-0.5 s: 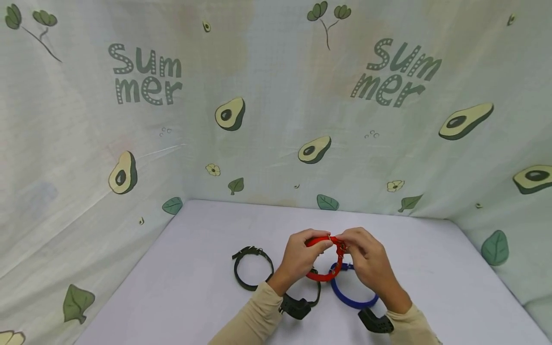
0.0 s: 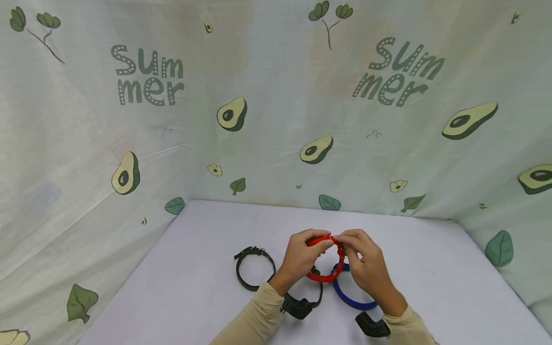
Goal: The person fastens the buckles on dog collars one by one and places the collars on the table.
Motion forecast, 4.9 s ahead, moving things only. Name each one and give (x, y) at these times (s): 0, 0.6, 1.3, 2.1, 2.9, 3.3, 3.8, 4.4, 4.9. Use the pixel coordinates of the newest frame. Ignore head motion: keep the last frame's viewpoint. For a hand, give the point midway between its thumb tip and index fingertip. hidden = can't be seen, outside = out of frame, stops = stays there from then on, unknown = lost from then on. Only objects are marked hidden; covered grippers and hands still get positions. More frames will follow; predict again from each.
red dog collar: (325, 260) (327, 262) (333, 267) (337, 269) (333, 271) (329, 264) (331, 266) (329, 257) (346, 263)
left hand: (335, 241) (335, 241) (336, 244) (335, 249) (332, 249) (326, 244) (325, 244) (317, 238) (331, 247)
right hand: (343, 244) (344, 248) (344, 245) (346, 247) (342, 249) (343, 250) (343, 251) (348, 257) (366, 261)

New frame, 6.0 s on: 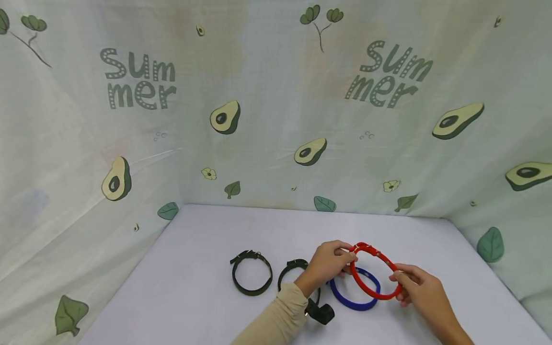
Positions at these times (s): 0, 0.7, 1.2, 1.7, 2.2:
red dog collar: (376, 271) (401, 282) (417, 290) (426, 300) (421, 301)
left hand: (361, 256) (386, 271) (402, 279) (410, 291) unknown
right hand: (401, 274) (425, 283) (440, 291) (448, 301) (445, 303)

